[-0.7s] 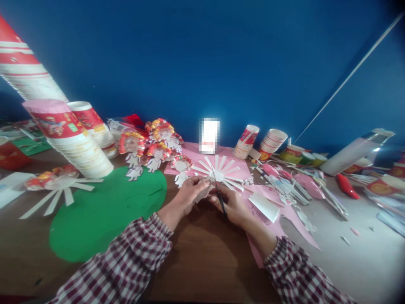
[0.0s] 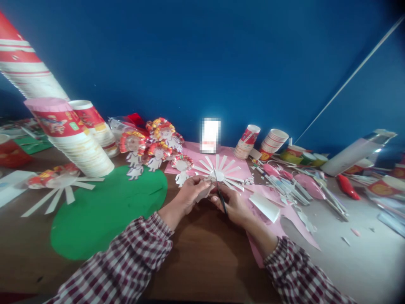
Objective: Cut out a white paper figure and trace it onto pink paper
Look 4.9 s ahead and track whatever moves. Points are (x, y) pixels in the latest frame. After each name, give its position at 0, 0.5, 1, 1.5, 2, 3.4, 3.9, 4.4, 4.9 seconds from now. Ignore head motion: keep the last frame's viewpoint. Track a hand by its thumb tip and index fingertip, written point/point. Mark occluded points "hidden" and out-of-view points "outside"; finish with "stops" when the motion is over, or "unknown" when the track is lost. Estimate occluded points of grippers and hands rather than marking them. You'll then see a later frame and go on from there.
small white paper figure cutout: (208, 189) (207, 190) (207, 190) (207, 190) (206, 190) (208, 181) (204, 180) stops
left hand: (213, 182)/(211, 182) (213, 181)/(212, 181) (213, 181)/(212, 182) (213, 182)/(211, 182) (213, 182)/(212, 182) (214, 183)/(213, 183) (211, 182)/(207, 186) stops
right hand: (212, 199)/(209, 193) (212, 199)/(209, 193) (212, 199)/(210, 193) (212, 199)/(210, 194) (212, 200)/(213, 198) (213, 198)/(211, 195) (212, 199)/(215, 201) stops

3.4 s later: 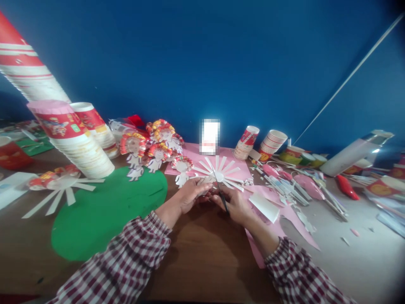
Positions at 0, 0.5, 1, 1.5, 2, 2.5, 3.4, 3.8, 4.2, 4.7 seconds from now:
small white paper figure cutout: (208, 182) (204, 181) (204, 182) (204, 182) (204, 181) (204, 183) (201, 187) (203, 180) stops
left hand: (214, 184)/(213, 184) (211, 182)/(207, 186) (208, 183)/(205, 188) (209, 184)/(206, 188) (209, 184)/(205, 189) (208, 182)/(208, 182) (205, 180)/(204, 180) (202, 175)/(205, 175) (204, 177)/(205, 177) (206, 181)/(204, 182)

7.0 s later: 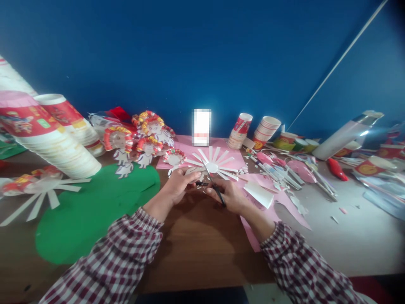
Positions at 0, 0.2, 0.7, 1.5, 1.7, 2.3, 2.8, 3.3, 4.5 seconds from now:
right hand: (206, 190)/(210, 194) (206, 191)/(210, 194) (206, 192)/(207, 193) (207, 194)/(208, 196) (205, 195)/(208, 196) (207, 194)/(207, 194) (206, 194)/(208, 197) (206, 198)/(214, 202) (207, 187)/(209, 191)

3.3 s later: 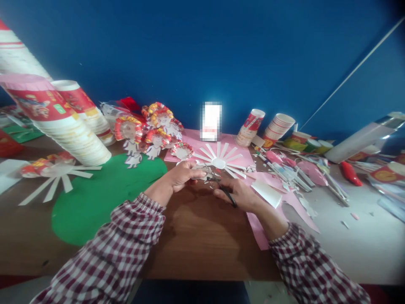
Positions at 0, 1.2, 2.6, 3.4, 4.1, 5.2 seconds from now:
black-handled scissors: (221, 186) (222, 177) stops
left hand: (208, 174)/(206, 174) (207, 166)/(207, 166) (208, 166)/(206, 167) (212, 169)/(207, 172) stops
right hand: (214, 192)/(221, 197) (216, 182)/(217, 186) stops

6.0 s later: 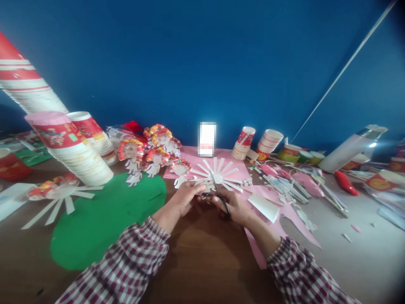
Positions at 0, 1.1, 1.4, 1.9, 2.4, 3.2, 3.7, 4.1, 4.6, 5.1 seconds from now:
small white paper figure cutout: (206, 185) (206, 185) (205, 185) (204, 185) (204, 185) (204, 186) (204, 186) (203, 186) (201, 181) (192, 176)
left hand: (209, 186)/(206, 189) (208, 185)/(206, 188) (208, 185)/(205, 188) (207, 186)/(205, 188) (206, 185)/(203, 188) (205, 186)/(201, 189) (206, 187)/(201, 190) (205, 187)/(201, 189) (201, 182)/(197, 184) (193, 177)/(187, 177)

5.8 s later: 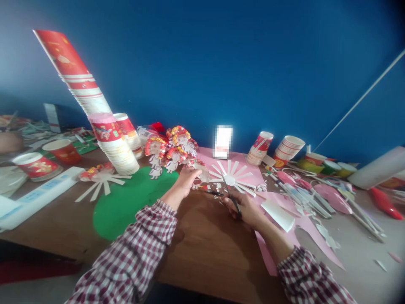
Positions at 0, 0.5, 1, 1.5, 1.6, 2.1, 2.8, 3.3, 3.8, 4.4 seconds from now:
small white paper figure cutout: (204, 175) (203, 173) (203, 173) (207, 175) (211, 176) (213, 178) (215, 185) (217, 188) (220, 191) (220, 192)
left hand: (203, 170)/(197, 174) (204, 172)/(197, 174) (204, 171)/(198, 174) (208, 174)/(201, 173) (210, 175)/(205, 172) (215, 178)/(214, 176) (216, 179)/(212, 180) (217, 180)/(214, 182) (221, 184)/(221, 183) (222, 185)/(223, 186)

